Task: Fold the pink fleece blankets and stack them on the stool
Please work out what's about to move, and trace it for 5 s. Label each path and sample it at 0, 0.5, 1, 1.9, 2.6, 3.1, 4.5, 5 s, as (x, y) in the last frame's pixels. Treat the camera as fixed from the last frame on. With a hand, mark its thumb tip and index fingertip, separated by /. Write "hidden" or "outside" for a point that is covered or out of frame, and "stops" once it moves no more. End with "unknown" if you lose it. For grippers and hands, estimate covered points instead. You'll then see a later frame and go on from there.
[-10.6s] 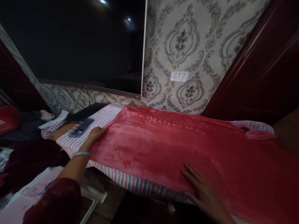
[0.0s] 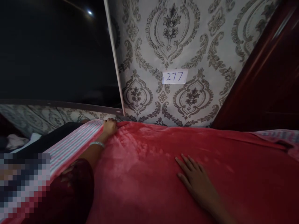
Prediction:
pink fleece blanket: (173, 177) (172, 178) (171, 176) (173, 171) (168, 179) (175, 195) (165, 179) (167, 182)
left hand: (116, 127)/(116, 126) (112, 132)/(109, 136) (112, 121)/(111, 124) unknown

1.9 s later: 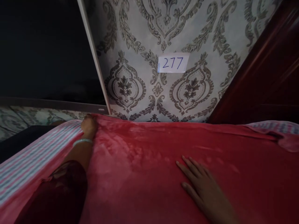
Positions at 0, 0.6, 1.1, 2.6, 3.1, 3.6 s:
pink fleece blanket: (173, 177) (168, 188) (178, 208) (164, 188) (167, 194) (179, 207)

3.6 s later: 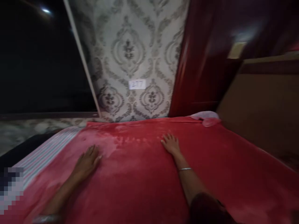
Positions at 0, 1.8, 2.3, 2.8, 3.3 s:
pink fleece blanket: (149, 168) (158, 149) (160, 168) (158, 175) (153, 175)
right hand: (163, 140)/(164, 135) outside unknown

